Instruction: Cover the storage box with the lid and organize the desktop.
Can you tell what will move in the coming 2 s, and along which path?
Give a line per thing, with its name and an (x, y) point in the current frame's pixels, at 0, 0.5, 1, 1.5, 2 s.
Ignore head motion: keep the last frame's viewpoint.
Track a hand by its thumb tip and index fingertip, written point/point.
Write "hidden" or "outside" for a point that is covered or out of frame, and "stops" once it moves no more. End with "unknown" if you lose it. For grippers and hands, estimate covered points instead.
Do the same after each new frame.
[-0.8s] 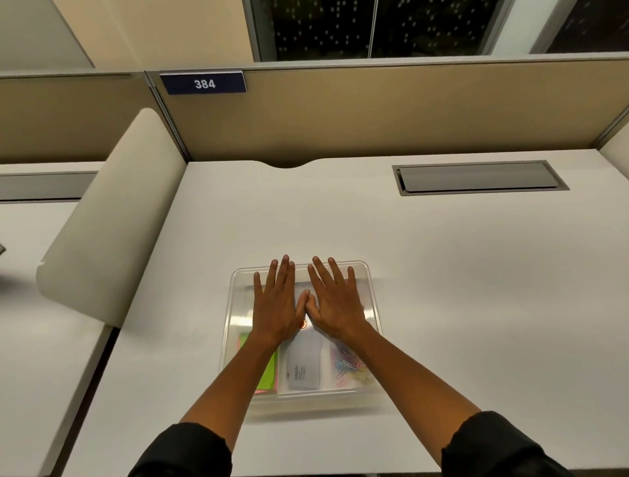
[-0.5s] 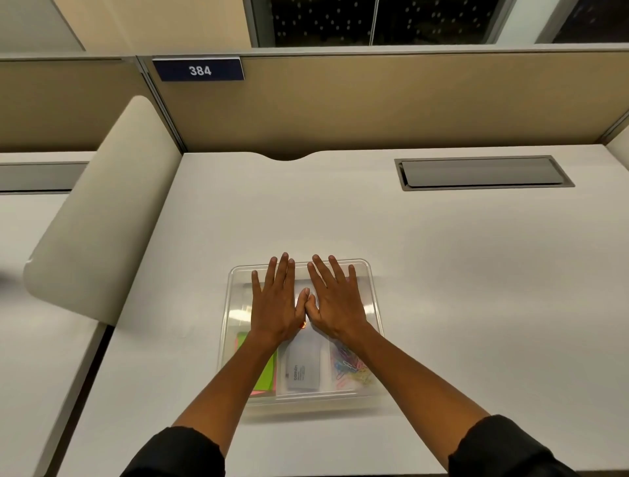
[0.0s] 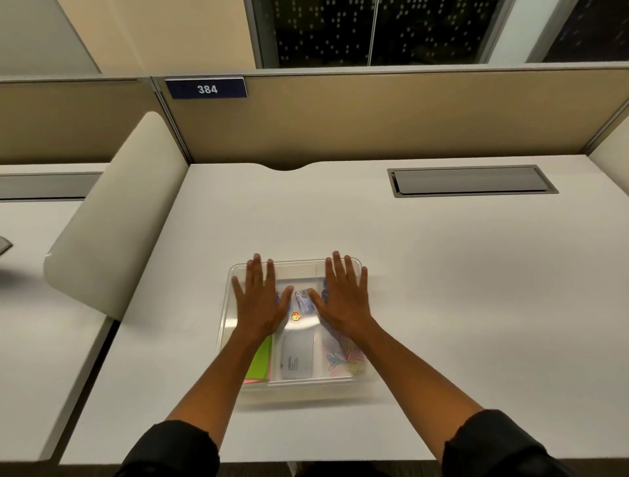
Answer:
left hand: (289, 287)/(269, 261) (263, 327)/(240, 311) (266, 330)/(239, 307) (294, 365)/(269, 331) (294, 365)/(269, 329)
right hand: (312, 288)/(331, 258) (331, 328)/(357, 297) (328, 331)/(358, 298) (298, 359)/(322, 321) (301, 358)/(317, 323)

